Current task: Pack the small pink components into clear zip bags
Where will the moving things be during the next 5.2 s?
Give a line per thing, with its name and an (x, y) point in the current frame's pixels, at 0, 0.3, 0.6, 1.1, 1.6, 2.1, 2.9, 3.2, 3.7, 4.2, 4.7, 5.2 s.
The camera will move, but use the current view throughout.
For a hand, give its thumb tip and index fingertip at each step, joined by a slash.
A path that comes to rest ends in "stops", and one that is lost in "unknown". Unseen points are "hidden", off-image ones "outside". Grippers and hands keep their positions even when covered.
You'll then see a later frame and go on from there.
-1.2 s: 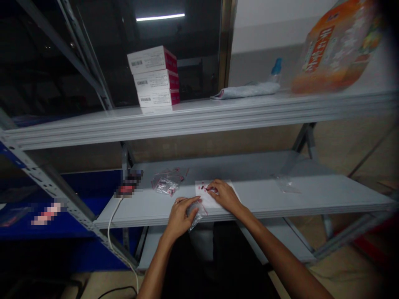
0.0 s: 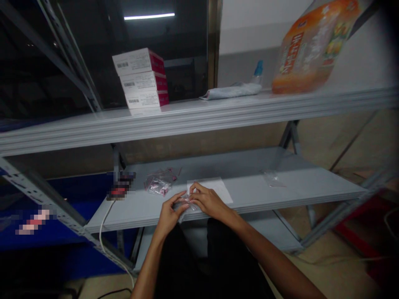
right hand: (191, 202)/(187, 202) (205, 185)/(201, 182) (201, 189)/(201, 186) (202, 186)/(199, 187) (188, 199)/(185, 195) (205, 185)/(202, 183) (189, 199)/(187, 198) (202, 186)/(199, 184) (190, 195)/(189, 195) (197, 189)/(198, 188) (189, 197)/(189, 197) (197, 204)/(192, 204)

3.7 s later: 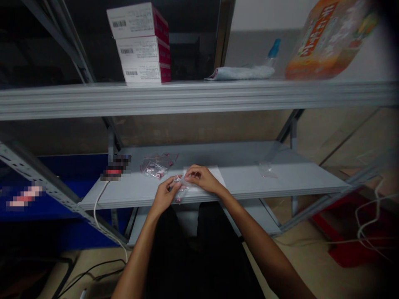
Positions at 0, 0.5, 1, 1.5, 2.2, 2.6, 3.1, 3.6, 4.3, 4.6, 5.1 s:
clear zip bag: (181, 189) (181, 190) (180, 191) (184, 192) (193, 195) (192, 192) (191, 194) (192, 194) (193, 196) stops
left hand: (182, 184)/(183, 179) (182, 184)/(182, 178) (182, 185)/(184, 178) (183, 187)/(184, 178) (186, 188)/(186, 188) (184, 185)/(183, 184) (185, 185)/(184, 187) (187, 187)/(185, 188) (190, 190)/(189, 189) (191, 190)/(190, 192) (188, 188)/(186, 188)
right hand: (186, 179)/(185, 179) (193, 175)/(193, 174) (185, 181)/(184, 181) (193, 188)/(187, 188) (199, 188)/(197, 184) (198, 184)/(197, 188) (199, 184)/(199, 190) (198, 185)/(197, 188) (196, 187)/(195, 190) stops

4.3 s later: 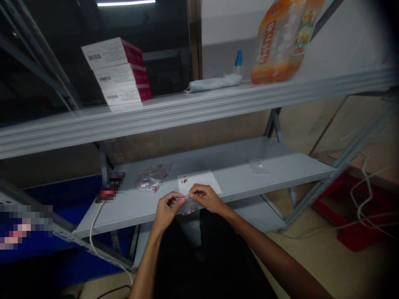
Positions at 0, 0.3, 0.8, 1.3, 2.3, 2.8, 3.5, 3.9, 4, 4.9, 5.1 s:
clear zip bag: (188, 206) (188, 208) (186, 207) (188, 208) (188, 205) (188, 206) (148, 185) hidden hidden hidden hidden
clear zip bag: (258, 167) (258, 167) (258, 167) (258, 167) (258, 167) (258, 167) (254, 166) (186, 201) (183, 197) (175, 198) (173, 200)
left hand: (185, 200)/(184, 199) (185, 200)/(185, 202) (182, 198)/(181, 199) (184, 199)/(183, 199) (183, 197)/(183, 199) (183, 198)/(183, 197) (151, 189)/(134, 184) (191, 203)/(190, 193) (183, 199)/(181, 192) (172, 196)/(173, 191) (172, 196)/(173, 190)
right hand: (189, 196)/(190, 199) (187, 199)/(187, 201) (189, 197)/(189, 198) (188, 197)/(188, 199) (189, 195)/(190, 196) (190, 195)/(188, 199) (257, 169)/(254, 168) (191, 198)/(186, 198) (190, 192)/(186, 191) (177, 185)/(176, 186) (173, 191)/(172, 192)

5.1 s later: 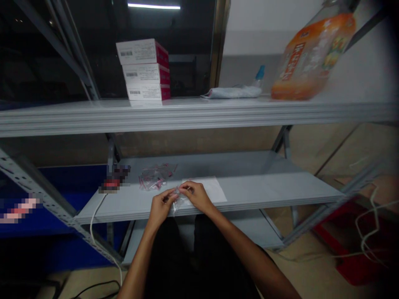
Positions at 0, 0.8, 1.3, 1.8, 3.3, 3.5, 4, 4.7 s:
right hand: (179, 190)/(177, 191) (199, 191)/(197, 191) (180, 188)/(178, 183) (189, 189)/(185, 187) (192, 179)/(192, 177) (192, 181)/(192, 179) (188, 181)/(186, 182) (181, 185)/(180, 182)

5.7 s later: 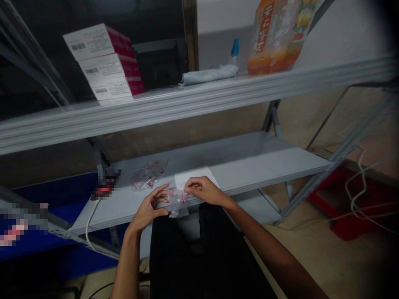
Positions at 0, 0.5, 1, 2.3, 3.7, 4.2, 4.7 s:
clear zip bag: (177, 202) (176, 199) (177, 201) (186, 208) (145, 181) hidden hidden
clear zip bag with pink components: hidden hidden hidden hidden (157, 166) (163, 161) (173, 156)
left hand: (171, 211)/(170, 187) (171, 213)/(171, 198) (167, 197)/(166, 197) (178, 198)/(176, 198) (151, 169)/(151, 168) (144, 170)/(147, 162) (160, 195)/(159, 179)
right hand: (184, 188)/(186, 190) (185, 187)/(186, 190) (182, 192)/(182, 196) (181, 197)/(180, 200) (213, 175)/(213, 181) (170, 150)/(170, 148) (175, 150)/(175, 153)

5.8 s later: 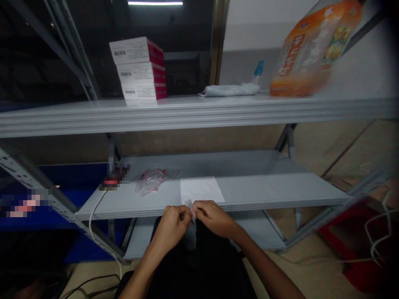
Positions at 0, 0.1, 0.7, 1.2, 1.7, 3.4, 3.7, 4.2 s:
clear zip bag with pink components: (190, 213) (190, 214) (191, 202) (190, 180) (189, 179) (191, 172) (194, 175) (195, 176)
left hand: (191, 214)/(194, 225) (188, 214)/(191, 225) (188, 203)/(187, 198) (185, 181)/(183, 178) (181, 178)/(180, 176) unknown
right hand: (195, 211)/(196, 220) (196, 213)/(197, 219) (199, 194)/(199, 202) (199, 170)/(199, 173) (198, 180)/(201, 170) (199, 179)/(198, 178) (199, 182)/(198, 182) (199, 184)/(199, 184)

